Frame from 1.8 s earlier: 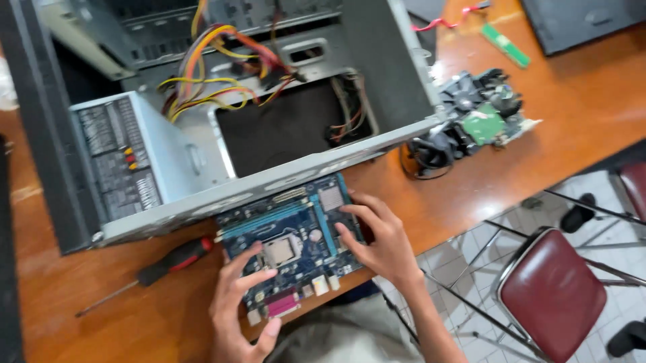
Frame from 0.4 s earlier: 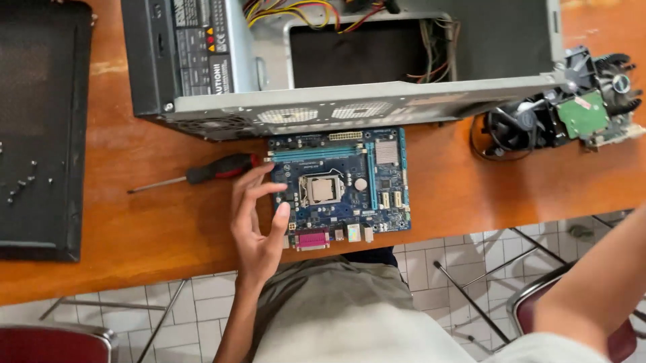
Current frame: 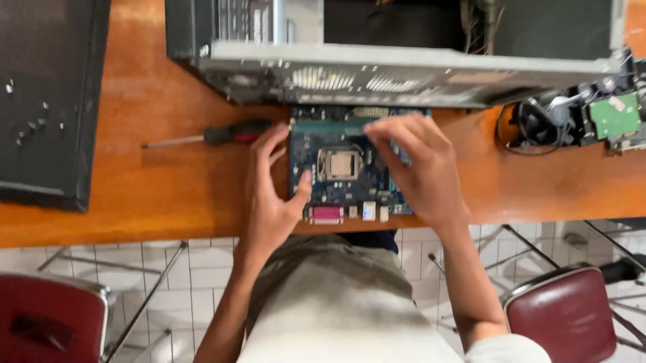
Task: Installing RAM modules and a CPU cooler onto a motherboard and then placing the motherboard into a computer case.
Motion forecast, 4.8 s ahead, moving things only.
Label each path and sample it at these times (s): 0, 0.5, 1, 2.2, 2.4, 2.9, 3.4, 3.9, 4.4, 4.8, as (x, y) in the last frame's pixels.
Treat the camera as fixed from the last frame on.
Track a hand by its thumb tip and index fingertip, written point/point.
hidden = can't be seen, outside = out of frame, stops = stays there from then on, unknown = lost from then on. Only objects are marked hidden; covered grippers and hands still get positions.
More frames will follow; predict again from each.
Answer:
green RAM stick: (348, 128) (327, 125) (329, 133) (349, 133) (346, 134) (346, 140) (348, 136) (339, 135) (337, 127) (337, 130)
left hand: (305, 174)/(283, 134) (294, 161)/(286, 130) (301, 163)/(304, 131) (341, 177)/(335, 137) (343, 177)/(335, 135) (386, 172)/(372, 133) (378, 178)/(374, 133) (322, 170)/(314, 132) (318, 165)/(312, 129) (317, 172)/(313, 133)
right hand: (369, 146)/(363, 142) (352, 132)/(345, 128) (352, 134)/(350, 128) (389, 136)/(384, 133) (386, 140)/(381, 129) (391, 158)/(382, 135) (386, 161)/(381, 132) (342, 164)/(338, 135) (322, 161)/(326, 129) (320, 164)/(325, 129)

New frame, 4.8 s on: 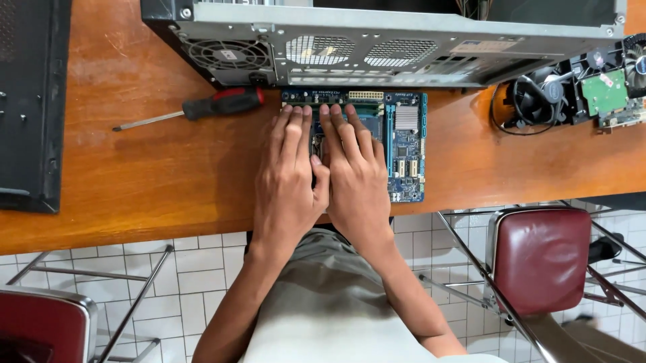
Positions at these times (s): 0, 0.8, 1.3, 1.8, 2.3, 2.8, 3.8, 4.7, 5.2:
green RAM stick: (334, 108) (338, 110) (338, 112) (342, 111) (342, 108) (334, 112) (338, 115) (340, 121) (349, 127)
blue motherboard: (353, 147) (353, 147) (353, 147) (353, 147) (353, 147) (353, 147) (353, 147) (360, 158) (367, 164)
left hand: (314, 156)/(308, 113) (314, 162)/(312, 114) (280, 152)/(269, 108) (329, 154)/(317, 112) (325, 159)/(315, 111) (296, 164)/(267, 110) (302, 124)/(294, 107) (303, 129)/(293, 109) (311, 138)/(298, 153)
right hand: (317, 146)/(321, 108) (315, 150)/(323, 111) (415, 136)/(425, 101) (328, 154)/(319, 111) (328, 156)/(319, 108) (332, 150)/(318, 108) (410, 134)/(415, 103) (372, 120)/(375, 115) (381, 124)/(385, 119)

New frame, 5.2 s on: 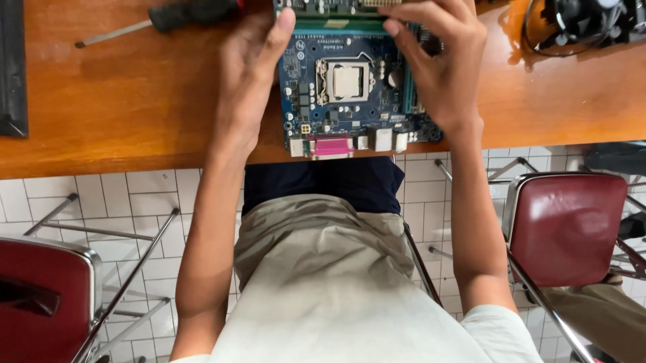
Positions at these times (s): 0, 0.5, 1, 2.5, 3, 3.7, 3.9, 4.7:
green RAM stick: (340, 21) (338, 17) (337, 18) (320, 25) (324, 18) stops
blue motherboard: (363, 78) (363, 70) (362, 71) (344, 76) (347, 78) (347, 78) (347, 78) (352, 64)
left hand: (288, 19)/(277, 49) (292, 16)/(306, 6) (287, 23)/(302, 16) (281, 55)/(260, 29) (268, 56)/(256, 20) (279, 61)/(258, 6) (267, 67)/(240, 8) (300, 144)/(270, 55)
right hand: (380, 20)/(385, 13) (318, 18)/outside (321, 30)/outside (373, 44)/(382, 15) (375, 44)/(379, 21) (428, 36)/(425, 8) (460, 54)/(456, 40) (450, 93)/(442, 92)

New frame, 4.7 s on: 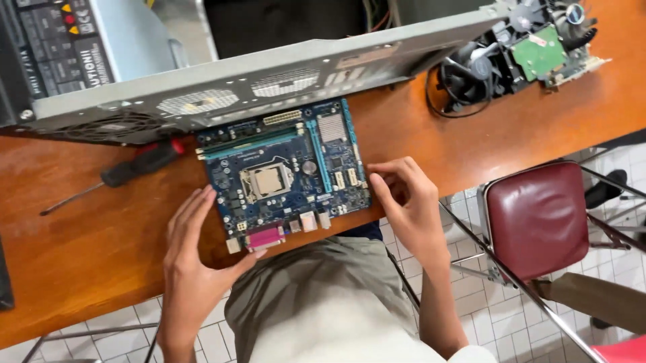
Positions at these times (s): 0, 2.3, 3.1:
blue motherboard: (284, 174) (271, 181) (271, 181)
right hand: (373, 177)/(368, 174) (389, 176)/(378, 187) (388, 167)/(377, 169)

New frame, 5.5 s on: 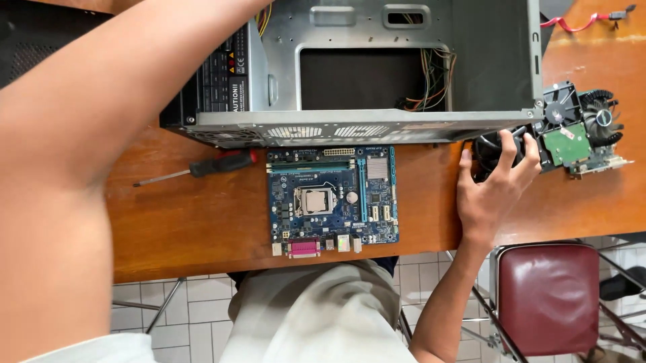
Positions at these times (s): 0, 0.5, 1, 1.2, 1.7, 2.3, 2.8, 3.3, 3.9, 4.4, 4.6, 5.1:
black round Intel CPU cooler: (500, 152) (491, 155) (493, 188) (492, 213) (376, 222) (373, 219) (320, 198) (313, 192) (312, 191) (310, 188) stops
right hand: (471, 150)/(502, 132) (464, 159)/(516, 133) (461, 185)/(516, 165) (489, 204)/(504, 185) (411, 212)/(366, 193) (346, 273)/(352, 185) (313, 236)/(302, 170) (307, 228)/(298, 164) (305, 226)/(293, 162) (314, 222)/(308, 163) (316, 217)/(313, 171) (338, 219)/(341, 163)

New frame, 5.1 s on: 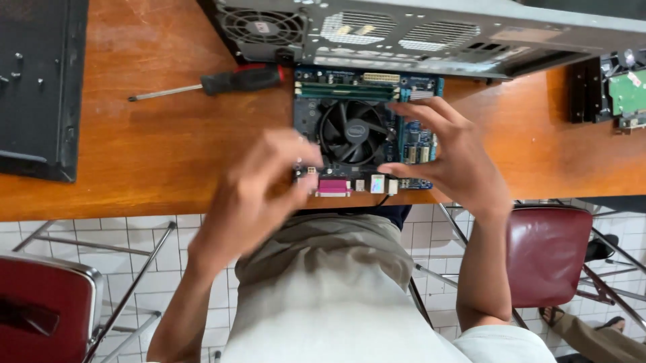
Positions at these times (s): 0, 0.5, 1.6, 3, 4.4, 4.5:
left hand: (310, 177)/(315, 164) (326, 164)/(326, 101) (326, 158)/(328, 109) (328, 158)/(318, 97) (325, 162)/(327, 104) (324, 162)/(325, 104)
right hand: (381, 173)/(388, 107) (378, 170)/(380, 101) (380, 161)/(385, 108) (379, 159)/(383, 111) (376, 165)/(381, 111) (375, 165)/(382, 109)

